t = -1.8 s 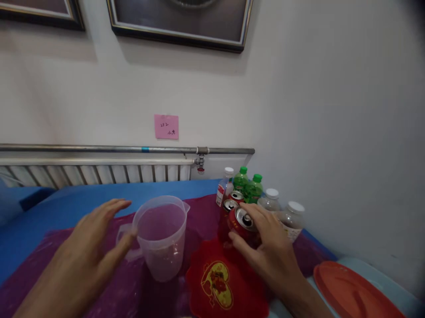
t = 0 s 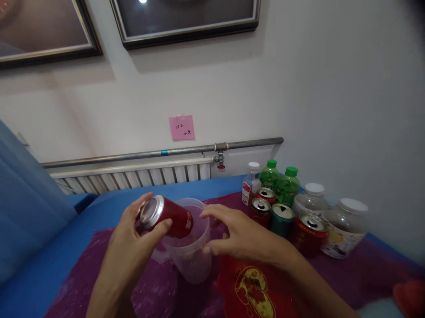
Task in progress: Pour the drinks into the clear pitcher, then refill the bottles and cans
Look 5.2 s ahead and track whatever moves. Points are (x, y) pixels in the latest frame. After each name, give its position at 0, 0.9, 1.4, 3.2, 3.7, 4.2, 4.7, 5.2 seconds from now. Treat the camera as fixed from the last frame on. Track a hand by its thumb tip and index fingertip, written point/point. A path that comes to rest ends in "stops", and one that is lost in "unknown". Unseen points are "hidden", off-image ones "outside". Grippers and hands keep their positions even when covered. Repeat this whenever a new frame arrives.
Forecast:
slim red drink can: (167, 217) (173, 206) (175, 206) hidden (150, 210) (144, 217) (139, 221) (145, 217)
left hand: (168, 214)/(151, 194) (175, 208)/(154, 186) (179, 207)/(157, 185) unknown
right hand: (203, 250)/(197, 219) (206, 234)/(209, 222) (208, 237)/(211, 224) (210, 228)/(209, 204) (253, 206)/(254, 199) (255, 208)/(253, 202) (256, 209)/(254, 201) (256, 207)/(247, 180)

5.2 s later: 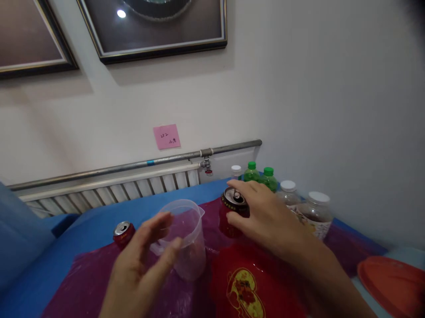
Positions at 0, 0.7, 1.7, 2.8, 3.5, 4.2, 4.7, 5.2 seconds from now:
red can with black rim: (233, 213) (169, 226) (151, 220) (153, 219) (149, 215) (148, 218) (138, 229) (129, 233)
left hand: (176, 239)/(167, 217) (174, 244)/(159, 213) (154, 217)/(130, 202) (157, 216)/(133, 199) (152, 216)/(124, 198) (149, 214)/(121, 199) (139, 235)/(118, 212) (146, 238)/(131, 228)
right hand: (235, 210)/(226, 184) (206, 227)/(211, 183) (202, 232)/(189, 221) (202, 233)/(196, 230) (202, 233)/(193, 228) stops

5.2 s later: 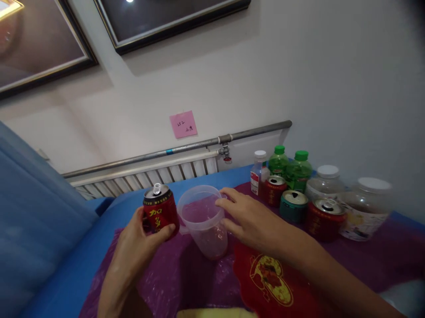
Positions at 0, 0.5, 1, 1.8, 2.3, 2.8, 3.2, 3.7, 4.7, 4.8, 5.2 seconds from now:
red can with black rim: (161, 212) (137, 226) (150, 233) stops
red can with yellow characters: (274, 192) (274, 192) (274, 192) hidden hidden (262, 180) (249, 223) (211, 238) (170, 200) (169, 198) (172, 197)
left hand: (173, 219)/(158, 210) (152, 220)/(136, 222) (156, 231)/(150, 232) unknown
right hand: (225, 217)/(216, 212) (225, 217)/(219, 216) (224, 216)/(218, 215) (260, 192)/(255, 183) (269, 191)/(271, 180) (262, 183)/(259, 174) (252, 215)/(240, 190) (216, 232)/(215, 192) (224, 210)/(214, 192) (224, 212)/(214, 194) (226, 212)/(215, 200)

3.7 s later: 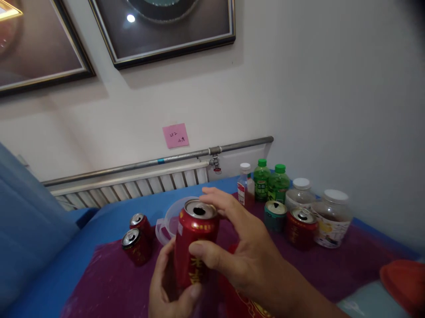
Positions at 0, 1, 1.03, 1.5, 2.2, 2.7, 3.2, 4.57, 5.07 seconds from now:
red can with yellow characters: (195, 247) (158, 210) (158, 208) (160, 207) (165, 205) (180, 213) (196, 204) hidden (202, 206)
left hand: (194, 275)/(175, 241) (150, 209)/(138, 197) (149, 208)/(137, 196) unknown
right hand: (198, 240)/(198, 203) (209, 220)/(200, 203) (209, 221)/(200, 205) (211, 221)/(201, 210) (213, 302)/(210, 309) (191, 232)/(188, 192) (189, 223)/(199, 180) unknown

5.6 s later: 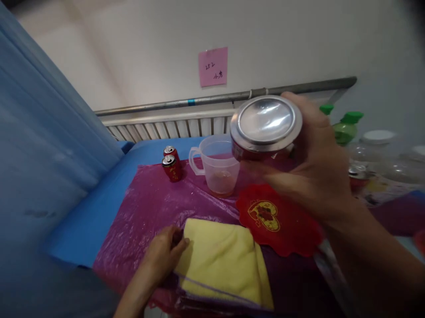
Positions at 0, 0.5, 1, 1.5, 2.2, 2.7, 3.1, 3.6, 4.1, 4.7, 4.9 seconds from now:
red can with yellow characters: (266, 133) (293, 158) (284, 160) (307, 152) (299, 153) (292, 158) (292, 158) (268, 178) (165, 180) stops
folded yellow cloth: (222, 263) (223, 263) (227, 266) (207, 260) (182, 254) (186, 256) (185, 260) (192, 254) stops
left hand: (185, 239)/(183, 237) (198, 240)/(192, 242) (202, 243)/(199, 237) unknown
right hand: (239, 167)/(279, 92) (267, 183)/(315, 120) (265, 187)/(301, 128) (277, 173)/(335, 118) (270, 176)/(316, 124) (269, 178)/(310, 129) (272, 178)/(309, 131) (275, 187)/(274, 164) (256, 195)/(256, 165) (255, 197)/(251, 176) (254, 197)/(250, 178)

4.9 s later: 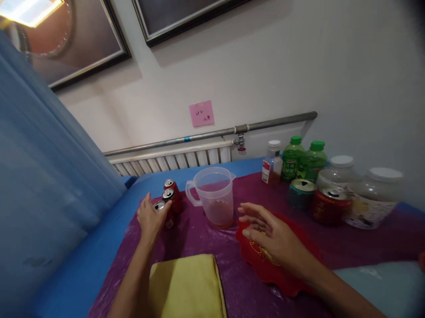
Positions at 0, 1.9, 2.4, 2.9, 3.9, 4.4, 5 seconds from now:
red can with gold lettering: (331, 206) (331, 206) (327, 201) (328, 204) (201, 186) (197, 172) (202, 175)
right hand: (243, 227)/(239, 208) (249, 236)/(239, 215) (323, 201)/(322, 187) (323, 205)/(319, 198) (230, 177)/(233, 153) (237, 183)/(232, 170) (230, 189)/(223, 183)

